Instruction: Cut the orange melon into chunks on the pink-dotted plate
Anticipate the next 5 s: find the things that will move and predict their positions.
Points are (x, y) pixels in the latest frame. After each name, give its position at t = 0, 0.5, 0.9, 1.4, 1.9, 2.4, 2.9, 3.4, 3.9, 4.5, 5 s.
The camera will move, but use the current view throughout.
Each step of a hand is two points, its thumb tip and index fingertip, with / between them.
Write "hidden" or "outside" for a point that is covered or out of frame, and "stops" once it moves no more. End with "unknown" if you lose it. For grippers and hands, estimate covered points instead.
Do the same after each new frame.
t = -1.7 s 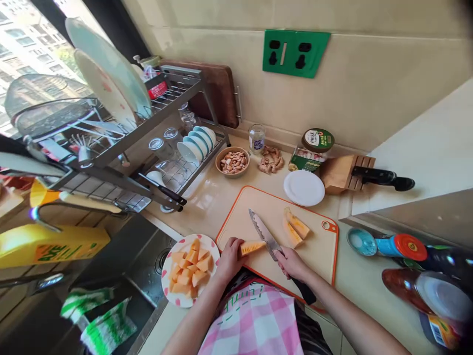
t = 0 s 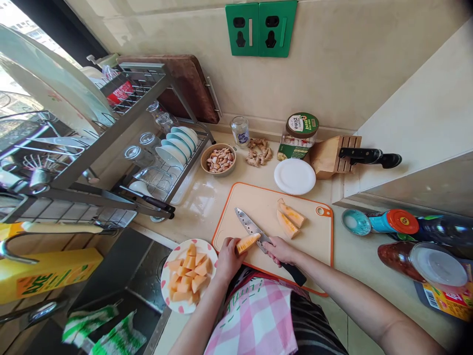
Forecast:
black-handled kitchen knife: (265, 242) (262, 242) (261, 243) (256, 244) (216, 264) (175, 274) (172, 273) (179, 269) (183, 266) (190, 272) (194, 273)
orange melon slice: (248, 243) (247, 243) (246, 242) (244, 243) (204, 272) (172, 283) (170, 281) (167, 286) (167, 286) (159, 296) (153, 303)
left hand: (243, 252)/(241, 240) (242, 253)/(242, 241) (241, 254)/(240, 241) (240, 255)/(237, 243) (207, 286)/(199, 276) (173, 301)/(165, 294) (166, 302)/(159, 293) (163, 305)/(154, 297) (158, 305)/(158, 294) (156, 315)/(150, 304) (158, 306)/(145, 306)
right hand: (261, 243)/(266, 250) (259, 244)/(265, 250) (258, 245)/(263, 251) (252, 244)/(257, 252) (212, 269)/(220, 274) (179, 281)/(188, 283) (173, 282)/(185, 282) (181, 275)/(189, 279) (188, 273)/(195, 279) (191, 279)/(200, 282) (195, 279)/(203, 282)

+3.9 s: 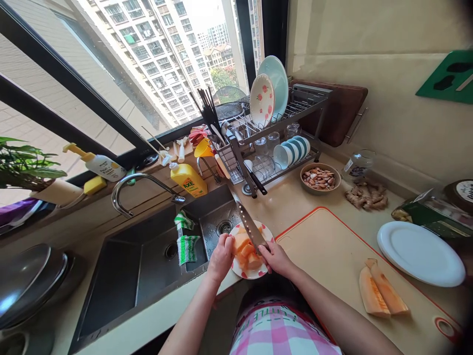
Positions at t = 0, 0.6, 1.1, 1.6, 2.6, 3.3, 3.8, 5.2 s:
black-handled kitchen knife: (257, 238) (259, 246) (260, 249) (264, 252) (255, 268) (256, 267) (257, 265) (268, 266)
orange melon slice: (239, 241) (236, 243) (229, 243) (222, 242) (230, 245) (232, 243) (232, 243) (238, 242)
left hand: (230, 248)/(234, 240) (228, 253)/(231, 242) (230, 248)/(225, 241) (223, 246)/(216, 240) (233, 250)/(229, 241) (236, 250)/(231, 243) (239, 251)/(231, 241) (239, 250)/(238, 236)
right hand: (259, 245)/(259, 254) (258, 251)/(261, 260) (259, 254)/(262, 262) (262, 254)/(262, 261) (261, 275)/(260, 283) (265, 278)/(262, 283) (266, 277)/(263, 284) (264, 264)/(264, 271)

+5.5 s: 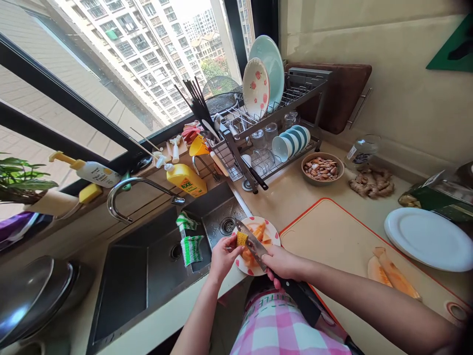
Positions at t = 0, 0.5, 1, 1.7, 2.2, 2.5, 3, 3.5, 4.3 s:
black-handled kitchen knife: (269, 264) (268, 262) (263, 261) (260, 262) (260, 262) (262, 258) (260, 261) (261, 259) (264, 248)
orange melon slice: (242, 240) (246, 239) (244, 238) (243, 238) (243, 238) (244, 238) (244, 239) (244, 239) (240, 257)
left hand: (244, 246)/(239, 236) (247, 247)/(244, 236) (246, 244)/(242, 235) (248, 244)/(245, 237) (248, 244)/(244, 238) (249, 243)/(244, 238) (249, 241)/(243, 241) (248, 238)/(243, 240) (231, 246)/(235, 244)
right hand: (265, 259)/(264, 269) (263, 257)/(265, 265) (259, 258)/(259, 265) (256, 257)/(253, 267) (256, 256)/(254, 262) (259, 256)/(257, 260) (257, 258)/(255, 269) (257, 257)/(256, 263) (259, 249)/(262, 255)

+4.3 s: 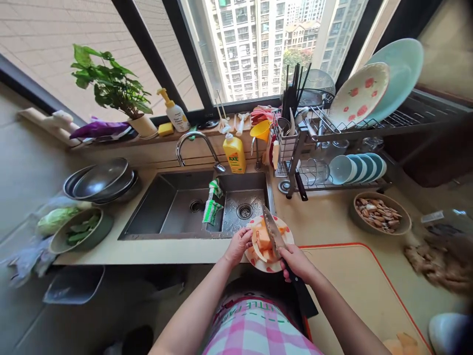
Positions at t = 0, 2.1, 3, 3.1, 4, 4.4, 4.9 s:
black-handled kitchen knife: (281, 251) (291, 321) outside outside outside outside outside
orange melon slice: (392, 347) (392, 347) outside outside outside outside (349, 349)
left hand: (254, 231)/(255, 231) (180, 273)/(184, 273) outside outside (341, 350)/(338, 351) (338, 349)/(338, 348) (334, 342)/(336, 343)
right hand: (275, 249)/(276, 257) (285, 324)/(285, 338) outside outside outside outside outside

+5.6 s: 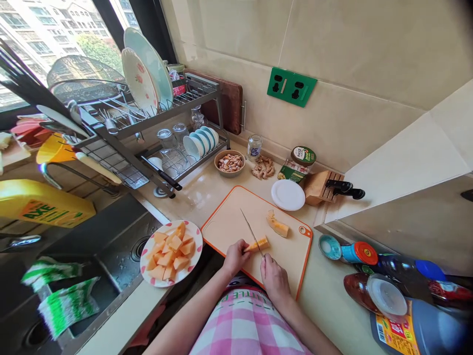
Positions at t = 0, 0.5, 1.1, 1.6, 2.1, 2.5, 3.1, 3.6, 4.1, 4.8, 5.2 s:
black-handled kitchen knife: (259, 249) (274, 246) (265, 254) (206, 264) (211, 254) (213, 246) (214, 234) (204, 237) (253, 241) (250, 242) (249, 241)
orange melon slice: (256, 245) (259, 240) (242, 248) (129, 339) (103, 309) (110, 300) (123, 280) (125, 276) (224, 233) (231, 229) (231, 229)
left hand: (249, 253)/(248, 251) (252, 247)/(250, 237) (236, 240)/(239, 237) (135, 316)/(150, 308) (116, 293)/(129, 288) (118, 291)/(136, 281) (124, 278)/(142, 268) (135, 265)/(152, 256) (227, 223)/(228, 230) (222, 240)/(226, 228) (220, 240)/(221, 229)
right hand: (264, 259)/(262, 263) (277, 254)/(274, 258) (267, 261)/(270, 273) (209, 271)/(216, 278) (213, 262)/(216, 270) (218, 248)/(222, 255) (219, 237)/(224, 244) (203, 239)/(213, 245) (252, 242)/(253, 252) (250, 241)/(249, 250) (250, 240)/(249, 247)

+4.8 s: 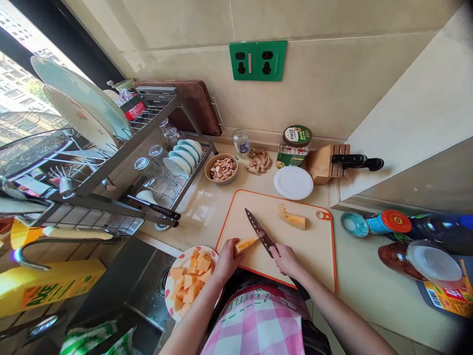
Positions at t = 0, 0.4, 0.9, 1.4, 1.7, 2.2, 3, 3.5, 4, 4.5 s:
black-handled kitchen knife: (271, 248) (269, 246) (268, 246) (261, 246) (259, 247) (257, 247) (179, 261) (182, 261) (185, 259) (257, 265)
orange melon slice: (246, 245) (246, 245) (246, 246) (245, 246) (244, 245) (240, 246) (164, 277) (162, 284) (153, 294) (225, 257)
left hand: (241, 255)/(241, 242) (239, 256)/(236, 243) (240, 256)/(238, 242) (239, 256)/(237, 242) (239, 255)/(236, 241) (238, 257)/(233, 245) (165, 286)/(157, 281) (167, 287)/(157, 285) (157, 296)/(150, 294) (226, 266)/(220, 253)
right hand: (270, 247)/(271, 256) (269, 245)/(271, 253) (265, 245)/(269, 253) (261, 246)/(266, 254) (255, 245)/(261, 255) (251, 245)/(257, 254) (180, 263)/(186, 268) (184, 264)/(190, 263) (185, 263)/(192, 266) (252, 266)/(261, 274)

